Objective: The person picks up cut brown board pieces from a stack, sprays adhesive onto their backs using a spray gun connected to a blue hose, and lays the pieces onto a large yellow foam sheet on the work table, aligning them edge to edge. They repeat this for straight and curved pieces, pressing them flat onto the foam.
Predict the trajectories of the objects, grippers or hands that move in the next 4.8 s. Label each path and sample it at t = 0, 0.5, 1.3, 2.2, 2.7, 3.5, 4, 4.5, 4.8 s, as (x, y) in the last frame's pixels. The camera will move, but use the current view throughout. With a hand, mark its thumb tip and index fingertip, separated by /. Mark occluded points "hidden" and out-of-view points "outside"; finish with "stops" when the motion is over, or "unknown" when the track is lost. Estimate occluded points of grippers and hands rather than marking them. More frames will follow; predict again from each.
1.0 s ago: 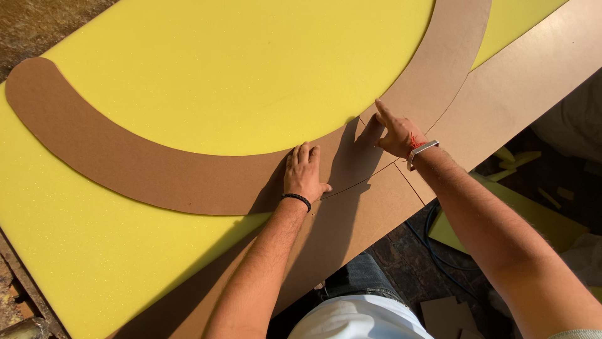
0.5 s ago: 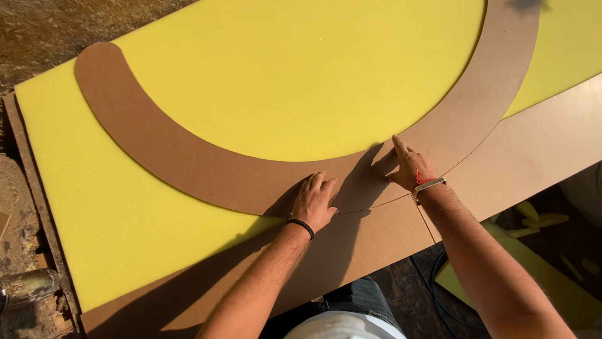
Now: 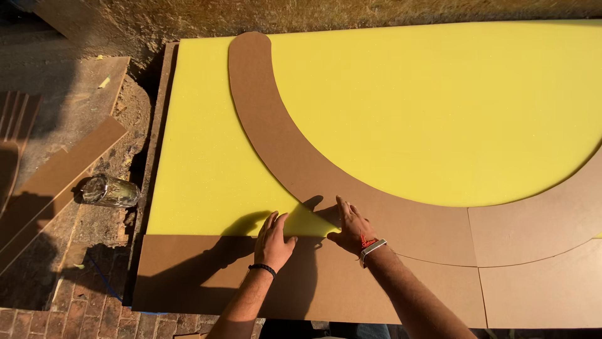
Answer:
left hand: (294, 238)/(284, 214) (267, 223)/(257, 201) (278, 225)/(259, 192) (261, 263)/(241, 236) (254, 259)/(242, 233) (255, 235)/(257, 229) (292, 306)/(305, 328) outside outside
right hand: (329, 238)/(340, 197) (347, 233)/(361, 196) (344, 231)/(359, 206) (325, 208)/(335, 180) (300, 270)/(298, 237) (297, 274)/(323, 245) outside/(297, 334) outside outside

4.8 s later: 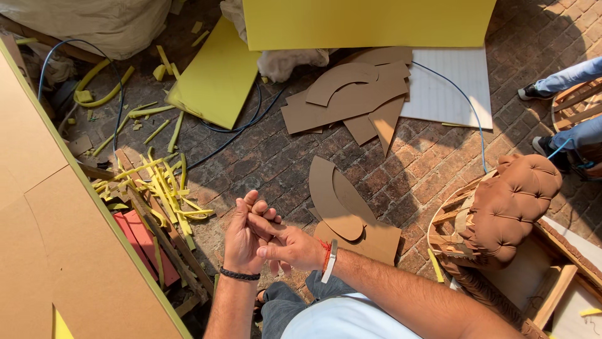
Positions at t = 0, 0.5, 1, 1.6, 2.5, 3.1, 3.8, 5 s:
left hand: (235, 201)/(254, 196) (302, 182)/(312, 199) (359, 196)/(369, 213) (367, 219)/(376, 236) (339, 217)/(348, 215) (289, 177)/(307, 189) (286, 187)/(300, 185) outside
right hand: (260, 251)/(250, 213) (305, 233)/(304, 235) (351, 238)/(360, 211) (370, 251)/(366, 232) (355, 216)/(348, 205) (300, 195)/(288, 185) (308, 206)/(303, 216) outside

